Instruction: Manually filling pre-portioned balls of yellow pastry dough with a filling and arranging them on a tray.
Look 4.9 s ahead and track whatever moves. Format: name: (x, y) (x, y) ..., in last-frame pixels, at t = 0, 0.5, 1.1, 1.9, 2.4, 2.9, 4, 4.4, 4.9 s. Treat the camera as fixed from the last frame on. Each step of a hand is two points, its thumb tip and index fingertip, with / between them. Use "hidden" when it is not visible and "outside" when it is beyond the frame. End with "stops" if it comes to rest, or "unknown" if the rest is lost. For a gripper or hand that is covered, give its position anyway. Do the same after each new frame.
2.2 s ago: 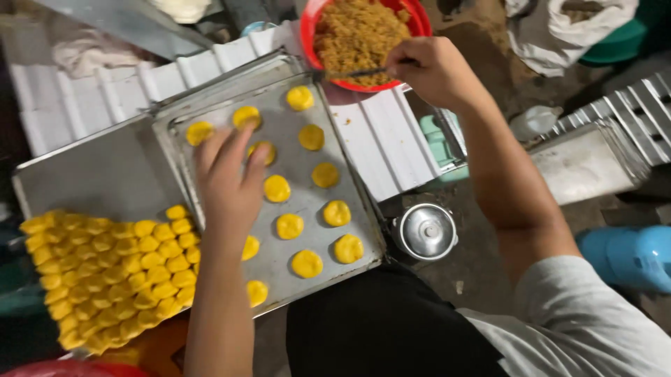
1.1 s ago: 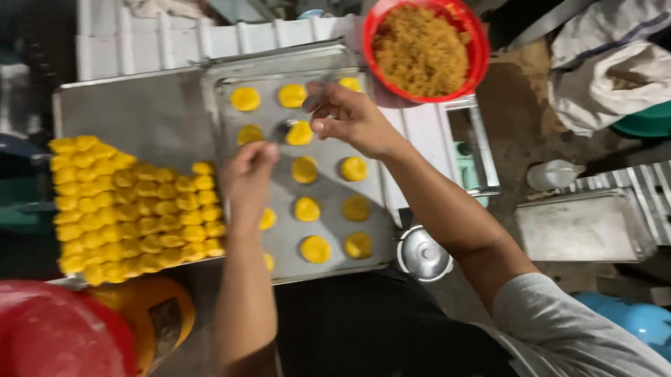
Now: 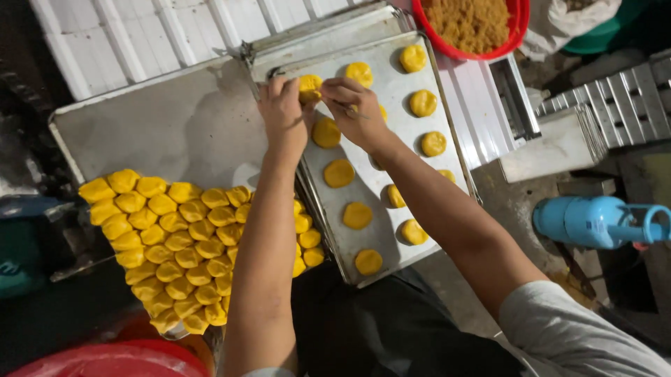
metal fork: (341, 105) (366, 141) (370, 197) (384, 235) (429, 273) (422, 297) (449, 208) (454, 218) (428, 177)
left hand: (315, 106)/(299, 89) (323, 142)/(313, 133) (333, 191)/(320, 176) (345, 224)/(332, 209) (352, 257)/(344, 242) (361, 270)/(347, 255) (402, 203)/(396, 190) (388, 196)/(386, 182) (377, 161)/(375, 158)
right hand: (325, 96)/(321, 95) (342, 133)/(336, 129) (351, 182)/(346, 182) (363, 221)/(361, 225) (396, 256)/(392, 258) (402, 287)/(393, 283) (447, 201)/(441, 201) (442, 203)/(436, 205) (417, 168)/(416, 164)

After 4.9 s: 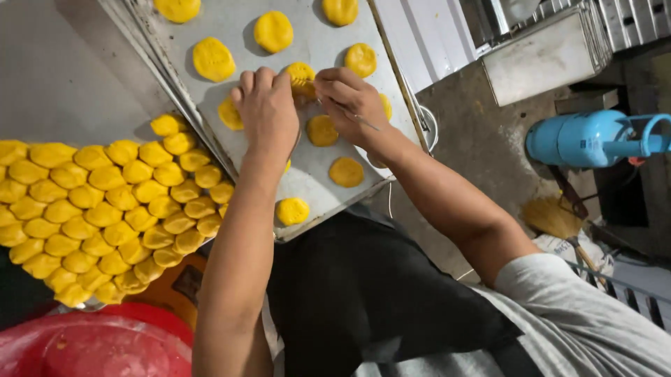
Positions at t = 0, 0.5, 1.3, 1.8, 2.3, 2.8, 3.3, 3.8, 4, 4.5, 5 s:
metal fork: (338, 106) (305, 44) outside outside outside (361, 15) (384, 72) (404, 96) (402, 119) (430, 147) (424, 179)
left hand: (291, 93)/(288, 88) (262, 54)/(259, 50) outside (150, 147)/(119, 117) (194, 249)/(182, 237) (233, 247)/(221, 236) (236, 247)/(224, 238) (231, 245)/(221, 238) (237, 241)/(227, 236) (255, 238)/(242, 235) (250, 233)/(241, 234)
right hand: (324, 95)/(318, 89) (289, 35)/(284, 32) outside outside outside (350, 12)/(345, 8) (374, 64)/(370, 64) (388, 90)/(387, 89) (395, 112)/(391, 108) (405, 129)/(405, 127) (404, 166)/(402, 160)

